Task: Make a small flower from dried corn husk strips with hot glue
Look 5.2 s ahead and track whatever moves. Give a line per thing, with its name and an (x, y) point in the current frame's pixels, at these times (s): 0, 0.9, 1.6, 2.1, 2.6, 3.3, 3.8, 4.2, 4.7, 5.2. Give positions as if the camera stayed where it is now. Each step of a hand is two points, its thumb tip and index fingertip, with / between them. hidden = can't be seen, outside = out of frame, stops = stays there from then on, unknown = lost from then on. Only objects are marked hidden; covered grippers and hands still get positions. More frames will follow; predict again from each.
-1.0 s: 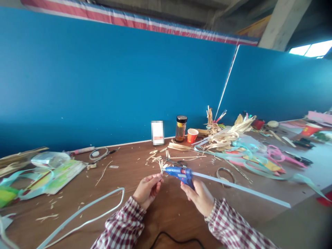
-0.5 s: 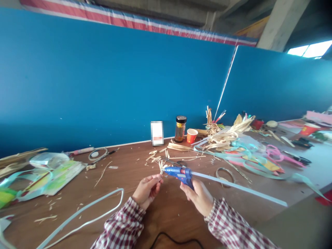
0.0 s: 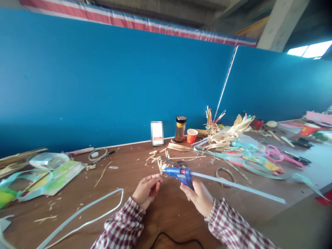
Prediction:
blue hot glue gun: (181, 174) (181, 174) (185, 171) (224, 172) (229, 179) (231, 181) stops
corn husk flower: (161, 168) (161, 168) (161, 168) (157, 165) (154, 165) (150, 163) (149, 163) (152, 166) (160, 170) (159, 170)
small corn husk petal: hidden hidden hidden (160, 175) (160, 175) (160, 175) (161, 175) (160, 170) stops
left hand: (159, 175)/(161, 175) (161, 176)/(161, 176) (160, 176)/(161, 176) (155, 173)/(157, 172) (155, 173)/(155, 172) (151, 170)/(151, 169) (152, 169)/(151, 169) (155, 170)/(153, 172) (161, 178)/(159, 178) (160, 177)/(159, 173)
right hand: (181, 184)/(182, 188) (181, 184)/(182, 187) (185, 183)/(184, 183) (232, 180)/(229, 174) (239, 188)/(235, 182) (166, 175)/(166, 175) (163, 170)/(163, 171) (162, 166)/(164, 165) (163, 167)/(164, 168) (164, 167)/(165, 168)

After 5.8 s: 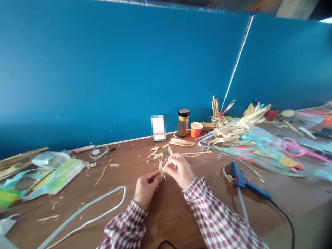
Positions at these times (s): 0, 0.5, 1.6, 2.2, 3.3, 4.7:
right hand: (165, 167)/(167, 168) (164, 169)/(166, 170) (164, 168)/(166, 170) (162, 168)/(165, 157) (158, 170)/(159, 172) (158, 170)/(158, 173)

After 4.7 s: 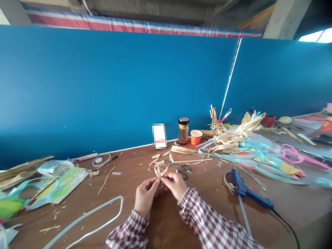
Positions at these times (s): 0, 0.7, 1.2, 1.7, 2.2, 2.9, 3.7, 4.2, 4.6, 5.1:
corn husk flower: (160, 173) (157, 176) (158, 174) (156, 174) (159, 172) (159, 173) (157, 174) (157, 173) (153, 176) (157, 178)

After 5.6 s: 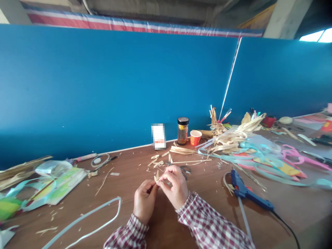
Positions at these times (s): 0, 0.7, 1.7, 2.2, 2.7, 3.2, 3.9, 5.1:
corn husk flower: (157, 178) (157, 178) (157, 179) (159, 181) (160, 184) (162, 184) (165, 188) (166, 188)
left hand: (158, 184)/(161, 182) (160, 184)/(163, 182) (158, 183)/(160, 183) (159, 184)/(161, 188) (160, 186)/(164, 185) (161, 186)/(163, 191) (165, 189)/(170, 189) (166, 191)/(171, 187)
right hand: (160, 180)/(161, 181) (162, 180)/(161, 181) (159, 182)/(159, 182) (165, 172)/(162, 175) (163, 176)/(162, 181) (164, 172)/(162, 181) (162, 179)/(165, 185) (161, 181)/(164, 184)

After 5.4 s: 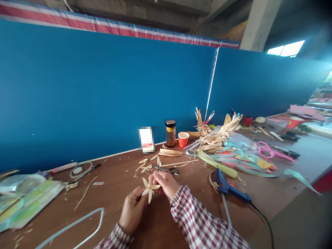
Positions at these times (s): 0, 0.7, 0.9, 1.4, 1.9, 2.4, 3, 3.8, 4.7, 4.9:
corn husk flower: (150, 188) (146, 184) (141, 181) (139, 181) stops
left hand: (150, 191)/(154, 190) (149, 188)/(151, 191) (146, 185)/(147, 184) (143, 185)/(145, 183) (141, 186)/(144, 184) (145, 186)/(145, 184) (143, 185)/(145, 185) stops
right hand: (155, 172)/(151, 182) (155, 172)/(153, 187) (153, 173)/(151, 183) (148, 179)/(148, 188) (147, 181)/(147, 189) (145, 187)/(147, 187) (146, 185)/(147, 188) (144, 187)/(147, 194) (141, 191)/(145, 194) (142, 192)/(144, 195)

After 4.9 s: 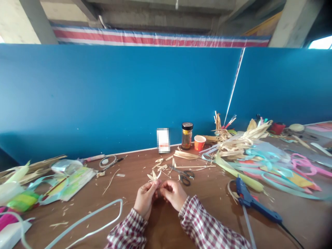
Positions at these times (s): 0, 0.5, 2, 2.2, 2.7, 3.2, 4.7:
corn husk flower: (155, 178) (155, 178) (158, 177) (156, 177) (155, 179) (159, 179) (166, 186)
left hand: (160, 181)/(162, 182) (159, 182)/(161, 183) (160, 181)/(162, 179) (160, 182)/(161, 182) (161, 181)/(161, 184) (163, 183)/(163, 186) (165, 188)/(169, 187)
right hand: (159, 189)/(161, 191) (161, 189)/(162, 192) (160, 187)/(162, 190) (160, 187)/(162, 191) (168, 176)/(166, 185) (163, 182)/(162, 182) (170, 173)/(166, 176)

